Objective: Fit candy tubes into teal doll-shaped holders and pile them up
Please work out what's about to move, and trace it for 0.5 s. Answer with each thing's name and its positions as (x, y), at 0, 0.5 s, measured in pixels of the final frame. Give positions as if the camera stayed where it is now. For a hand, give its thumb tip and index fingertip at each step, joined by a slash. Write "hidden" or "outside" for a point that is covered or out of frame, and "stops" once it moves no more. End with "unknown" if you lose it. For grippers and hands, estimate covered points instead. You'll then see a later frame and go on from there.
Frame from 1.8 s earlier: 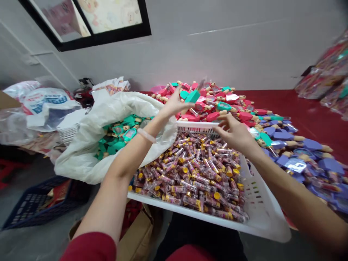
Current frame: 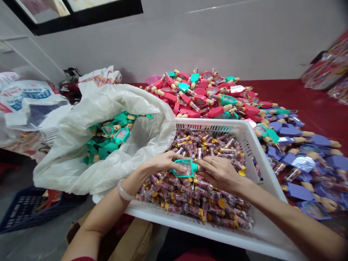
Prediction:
teal doll-shaped holder: (184, 168) (188, 177)
left hand: (188, 172)/(188, 170) (195, 181)/(189, 182)
right hand: (200, 171)/(196, 164) (203, 180)/(199, 174)

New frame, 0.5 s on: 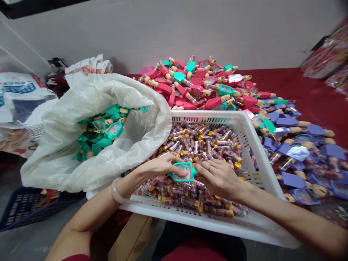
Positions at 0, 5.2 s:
left hand: (190, 176)/(184, 176) (196, 152)/(198, 148)
right hand: (198, 174)/(194, 168) (198, 158)/(193, 151)

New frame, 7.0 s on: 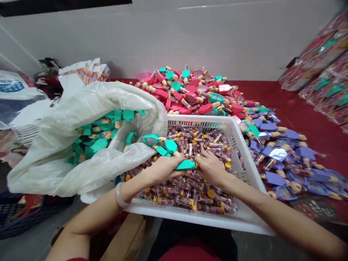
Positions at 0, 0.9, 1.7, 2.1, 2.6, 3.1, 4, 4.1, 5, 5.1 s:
teal doll-shaped holder: (185, 165) (179, 153) (191, 174) (194, 177) (202, 184) (199, 182) (188, 190) (189, 191) (190, 184) (190, 193)
clear candy tube with yellow cap: hidden hidden hidden hidden hidden hidden (206, 196) (207, 197) (204, 188) (204, 196)
left hand: (186, 173)/(185, 163) (186, 159)/(179, 157) (193, 181)/(193, 170) (196, 185)/(197, 171) (201, 193)/(200, 176) (199, 190)/(193, 178) (192, 195)/(185, 191) (193, 194)/(187, 191) (193, 196)/(190, 187) (192, 202)/(190, 194)
right hand: (197, 165)/(197, 166) (201, 156)/(204, 163) (190, 163)/(188, 161) (193, 166)/(190, 165) (195, 170)/(194, 169) unknown

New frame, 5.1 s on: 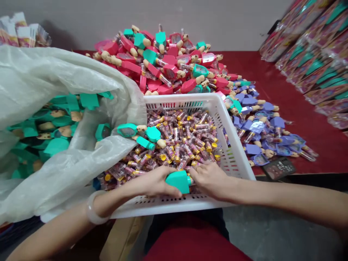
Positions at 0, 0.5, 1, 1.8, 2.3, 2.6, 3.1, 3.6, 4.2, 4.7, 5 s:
teal doll-shaped holder: (178, 182) (184, 168) (167, 84) (151, 92) stops
clear candy tube with yellow cap: (192, 180) (199, 165) (184, 82) (168, 90) stops
clear candy tube with yellow cap: hidden hidden hidden (196, 140) (177, 133) (179, 135) (181, 136) (184, 138) (187, 141) (190, 143) (198, 133)
left hand: (181, 192)/(179, 184) (188, 181)/(188, 172) (175, 97)/(171, 78) (155, 133)/(154, 126) (181, 141)/(177, 138) (182, 142)/(174, 143) (182, 143)/(177, 140) (187, 144)/(181, 144) (177, 161)/(178, 158) (182, 178)/(183, 176) (178, 153)/(169, 145)
right hand: (194, 179)/(192, 178) (201, 175)/(202, 172) (199, 120)/(199, 119) (196, 143)/(193, 146) (178, 134)/(171, 141) (180, 144)/(171, 140) (178, 144)/(181, 145) (184, 140)/(182, 137) unknown

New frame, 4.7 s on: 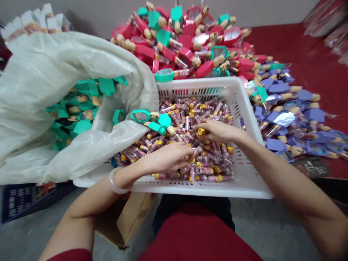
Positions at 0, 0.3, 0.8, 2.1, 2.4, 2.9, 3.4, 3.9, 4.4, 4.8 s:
bunch of yellow-capped candy tubes: hidden (181, 130) (177, 132) outside outside (71, 150) (125, 154) (151, 155) (155, 158) (159, 159)
clear candy tube with yellow cap: (201, 132) (212, 119) (203, 125) (190, 147) (189, 147) (189, 147) (167, 171) (175, 153) (175, 158) (180, 158)
left hand: (191, 164)/(191, 162) (188, 138)/(179, 129) (184, 136)/(185, 132) outside outside (136, 167)/(147, 163) (132, 152)/(136, 152) (160, 164)/(157, 148) (165, 165)/(161, 151) (165, 165)/(163, 153)
right hand: (201, 136)/(193, 133) (199, 132)/(194, 128) (190, 136)/(186, 129) (190, 149)/(180, 144) (187, 148)/(180, 144) (190, 147)/(179, 143) (167, 173)/(168, 167) (166, 161)/(158, 155) (169, 161)/(158, 149) (178, 158)/(168, 159)

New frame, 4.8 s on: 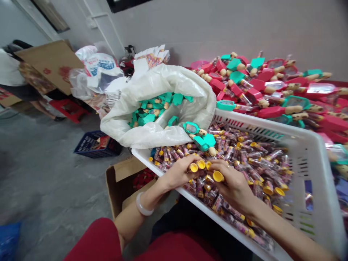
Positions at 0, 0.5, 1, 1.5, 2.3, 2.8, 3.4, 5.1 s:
bunch of yellow-capped candy tubes: (198, 167) (122, 141) (119, 142) (143, 133) (194, 144) (196, 152) (213, 153) (119, 104)
clear candy tube with yellow cap: (218, 176) (226, 168) (233, 160) (242, 145) (238, 146) (257, 146) (241, 151) hidden
left hand: (202, 174)/(203, 164) (135, 136)/(134, 137) (126, 134)/(124, 135) (154, 134)/(144, 132) (193, 154)/(198, 145) (193, 160)/(196, 154) (214, 161)/(214, 151) (124, 95)/(111, 98)

